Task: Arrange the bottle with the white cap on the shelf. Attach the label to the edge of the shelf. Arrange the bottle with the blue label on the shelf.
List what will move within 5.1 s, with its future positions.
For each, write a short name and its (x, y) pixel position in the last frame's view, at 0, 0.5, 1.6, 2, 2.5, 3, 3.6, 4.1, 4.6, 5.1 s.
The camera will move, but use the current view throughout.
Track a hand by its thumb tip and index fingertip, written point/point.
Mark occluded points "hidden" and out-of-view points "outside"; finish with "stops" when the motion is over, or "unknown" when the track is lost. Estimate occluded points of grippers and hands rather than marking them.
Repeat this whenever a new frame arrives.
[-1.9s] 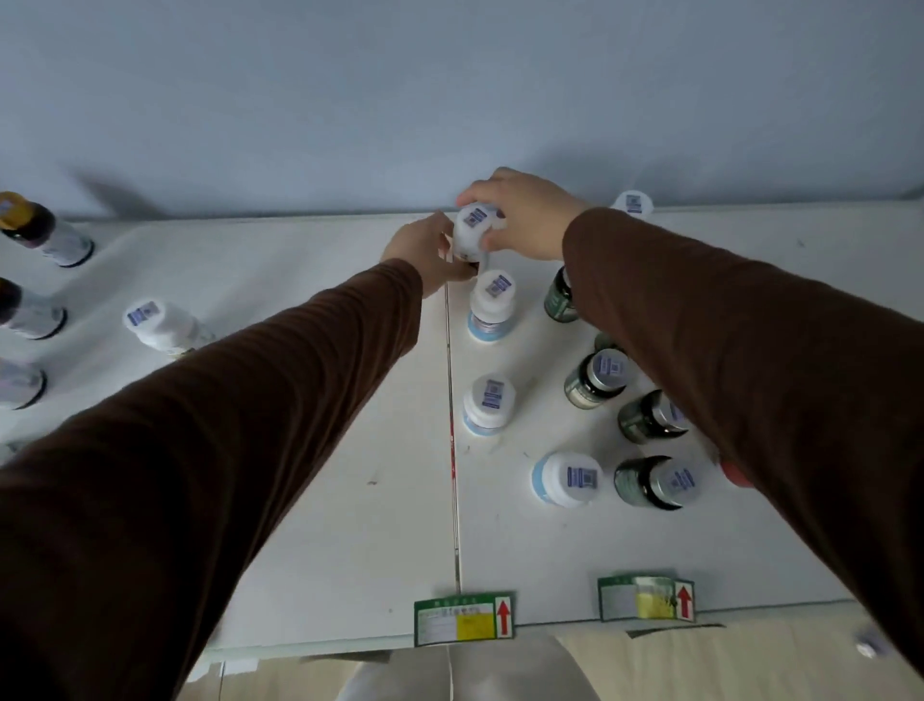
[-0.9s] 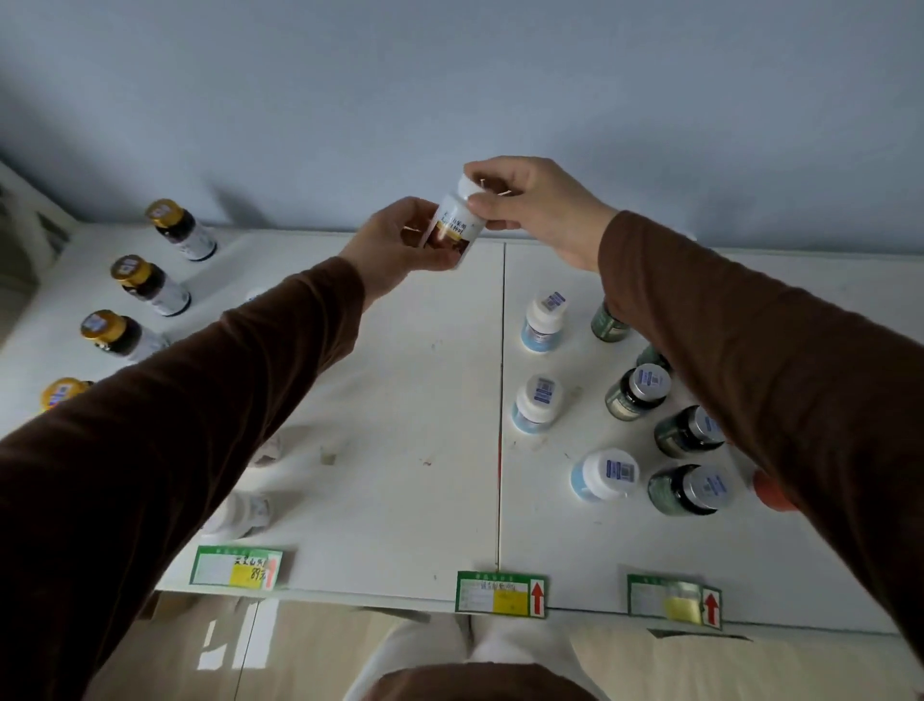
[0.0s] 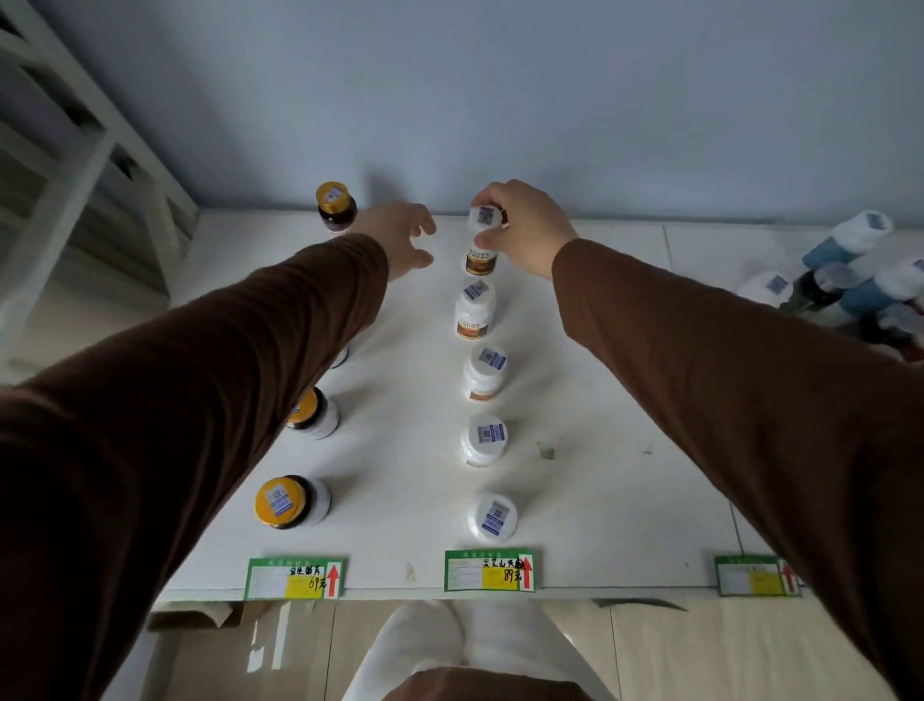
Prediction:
white bottle with blue label: (849, 454) (849, 454) (849, 454) (849, 454) (849, 454) (849, 454) (855, 458) (877, 439) (923, 444) (789, 485)
left hand: (431, 256)/(429, 232) (432, 259)/(432, 233) (725, 542)/(718, 499) (732, 587)/(707, 546) (730, 582)/(712, 554) (722, 583)/(708, 551) (848, 509)/(806, 457) (912, 475)/(877, 448) outside/(913, 454) (782, 531)/(768, 483)
right hand: (480, 239)/(478, 207) (476, 253)/(472, 204) (821, 553)/(808, 528) (796, 606)/(782, 628) (796, 579)/(762, 615) (791, 584)/(772, 623) (913, 488)/(905, 436) outside/(913, 404) outside (828, 513)/(809, 460)

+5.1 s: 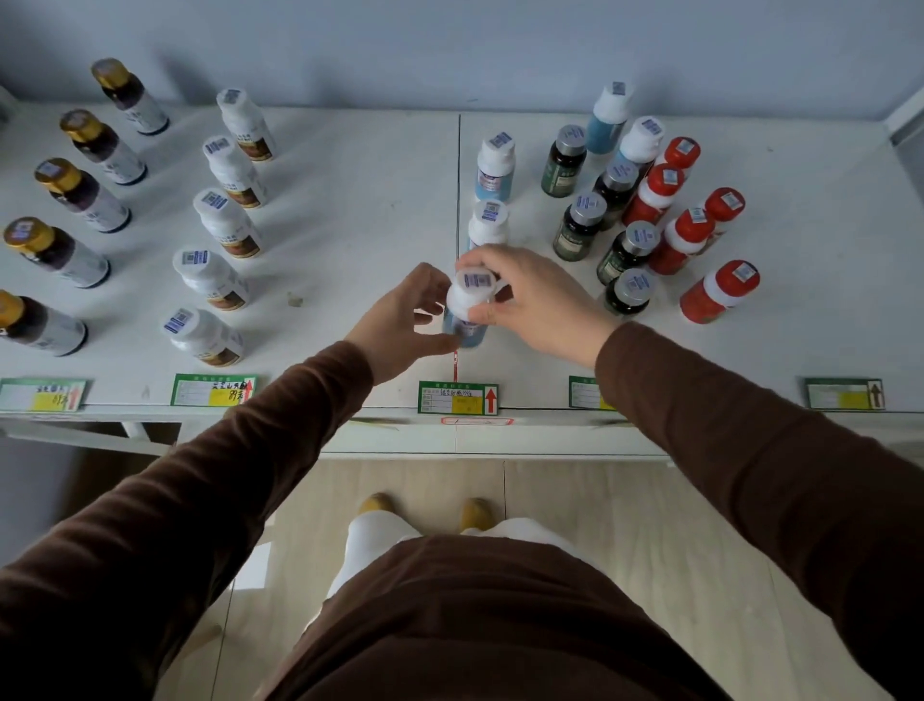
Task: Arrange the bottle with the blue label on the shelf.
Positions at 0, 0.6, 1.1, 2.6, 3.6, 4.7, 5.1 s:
white bottle with blue label: (468, 306) (457, 332) stops
white bottle with blue label: (488, 227) (488, 227) (489, 226) (455, 278) stops
white bottle with blue label: (495, 166) (495, 166) (495, 166) (495, 166) (494, 147) (457, 200) (455, 208)
left hand: (456, 345)/(445, 302) (434, 290)/(430, 262) (492, 254)/(484, 238) (423, 251)/(425, 217) (479, 148)/(490, 159) (415, 213)/(419, 180) (415, 204)/(420, 175)
right hand: (471, 315)/(461, 271) (466, 282)/(469, 251) (492, 219)/(482, 191) (455, 223)/(457, 194) (496, 97)/(504, 100) (452, 194)/(445, 165) (451, 212)/(444, 164)

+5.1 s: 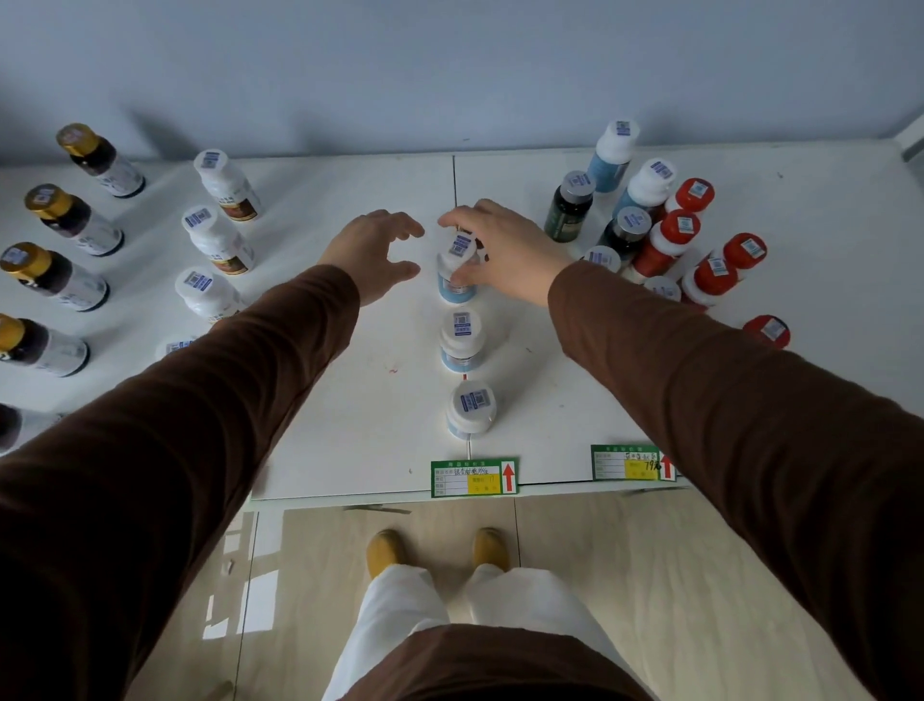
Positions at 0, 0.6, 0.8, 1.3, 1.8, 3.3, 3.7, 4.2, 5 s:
white bottle with blue label: (612, 155) (612, 155) (612, 155) (612, 155) (612, 155) (448, 102) (448, 193) (445, 212) hidden
left hand: (415, 266)/(418, 234) (558, 238)/(564, 198) (602, 278)/(608, 237) (599, 251)/(603, 211) (593, 153)/(590, 125) (437, 140)/(432, 106) (407, 216)/(413, 187) (396, 211)/(398, 181) (630, 197)/(624, 171)
right hand: (455, 277)/(444, 224) (661, 220)/(644, 208) (688, 256)/(670, 242) (712, 232)/(692, 214) (674, 146)/(666, 124) (452, 82)/(457, 56) (444, 196)/(442, 163) (442, 226)/(432, 178) (655, 189)/(650, 158)

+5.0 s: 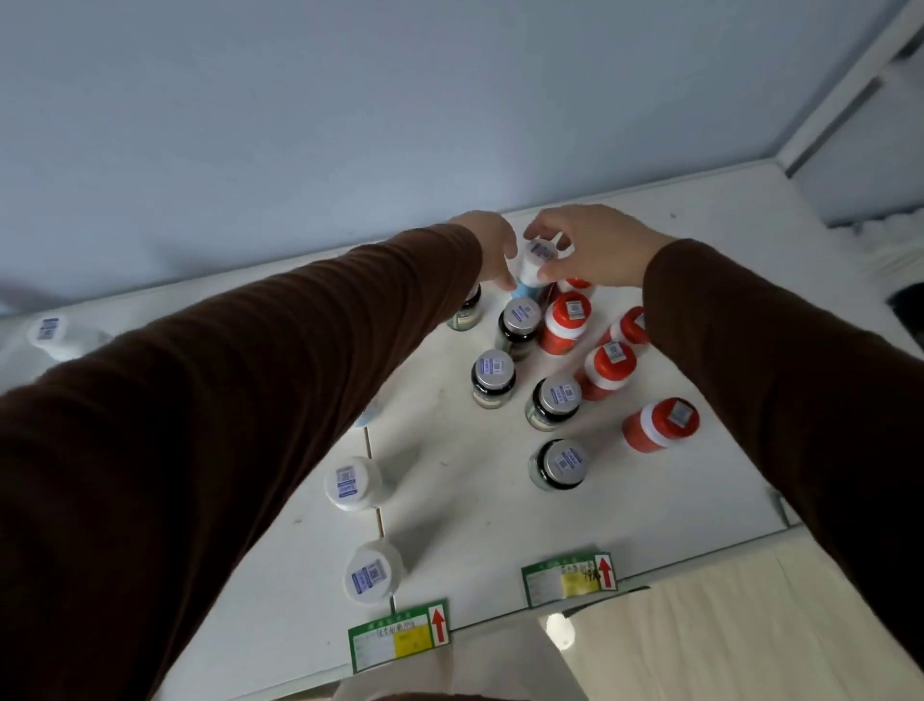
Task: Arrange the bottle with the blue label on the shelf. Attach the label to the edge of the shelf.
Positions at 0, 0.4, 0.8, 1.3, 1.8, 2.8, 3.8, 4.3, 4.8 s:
white bottle with blue label: (536, 267) (531, 235) (414, 168) (276, 194) (317, 271) (322, 278) stops
left hand: (518, 282)/(511, 250) (531, 266)/(519, 239) (399, 173)/(422, 179) (274, 228)/(267, 202) (274, 291)/(277, 260) (294, 373)/(293, 319) (557, 596)/(529, 561) (542, 586)/(526, 561) (541, 584)/(526, 559)
right hand: (538, 276)/(528, 241) (541, 234)/(531, 199) (388, 87)/(428, 117) (258, 183)/(261, 159) (309, 269)/(299, 242) (376, 370)/(366, 337) (624, 602)/(621, 653) (613, 580)/(604, 636) (610, 584)/(623, 644)

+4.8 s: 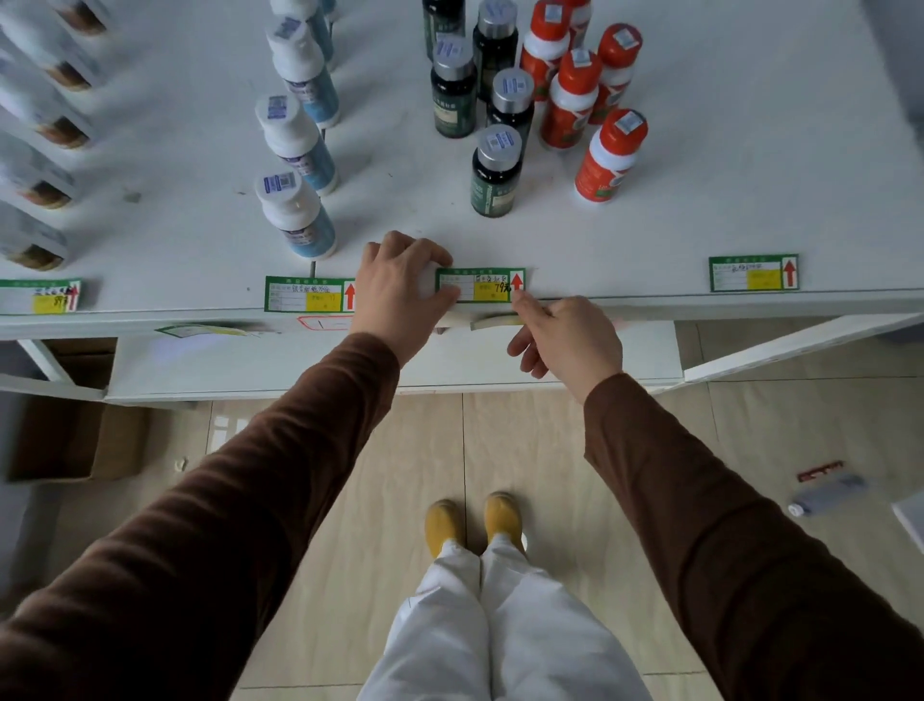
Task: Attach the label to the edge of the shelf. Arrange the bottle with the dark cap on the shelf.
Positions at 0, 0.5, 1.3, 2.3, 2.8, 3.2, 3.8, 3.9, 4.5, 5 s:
dark green bottle with silver cap: (495, 171) (495, 171) (506, 89) (485, 214) stops
dark green bottle with silver cap: (510, 106) (510, 106) (510, 106) (510, 106) (517, 55) (511, 38) (498, 144) stops
dark green bottle with silver cap: (453, 87) (453, 87) (453, 87) (453, 87) (453, 87) (453, 87) (453, 87) (453, 87) (454, 65) outside
left hand: (453, 286)/(445, 263) (477, 226)/(452, 192) (477, 89)/(509, 105) (479, 145)/(465, 110) (504, 75)/(516, 71) (512, 84)/(516, 54) (430, 135)/(410, 98) (434, 133)/(408, 94) (455, 99)/(440, 79) (432, 4)/(467, 12)
right hand: (517, 289)/(517, 355) (548, 175)/(532, 129) outside/(512, 42) (533, 60)/(514, 22) outside outside (505, 143)/(484, 104) (500, 145)/(483, 99) (468, 35)/(442, 13) outside

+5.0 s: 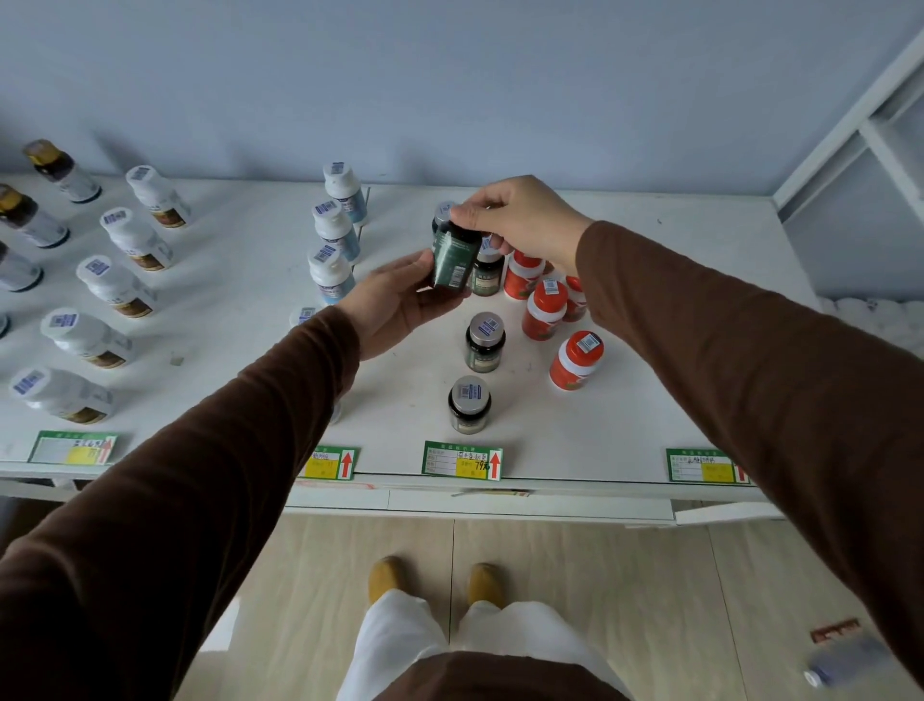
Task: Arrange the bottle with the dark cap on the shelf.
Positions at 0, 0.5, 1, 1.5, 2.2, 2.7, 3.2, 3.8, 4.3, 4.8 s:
dark green bottle with silver cap: (456, 254) (482, 290) stops
dark green bottle with silver cap: (488, 267) (488, 267) (488, 267) (479, 242) (501, 158) (493, 226) (485, 238) stops
dark green bottle with silver cap: (443, 218) (443, 218) (443, 218) (443, 218) (443, 218) (443, 218) (443, 218) (441, 191) (466, 132) (487, 191)
left hand: (434, 260)/(461, 260) (440, 300)/(443, 266) (441, 283)/(441, 256) (453, 255)/(462, 250) (483, 180)/(485, 170) (454, 214)/(455, 209) (461, 260)/(461, 262) (444, 225)/(427, 202) (446, 147)/(468, 157) (453, 206)/(450, 190)
right hand: (449, 211)/(460, 219) (488, 289)/(472, 265) (501, 237)/(491, 228) (498, 239)/(476, 229) (503, 119)/(513, 144) (492, 224)/(487, 206) (483, 245)/(482, 216) (450, 183)/(444, 168) (462, 98)/(465, 108) (489, 191)/(481, 171)

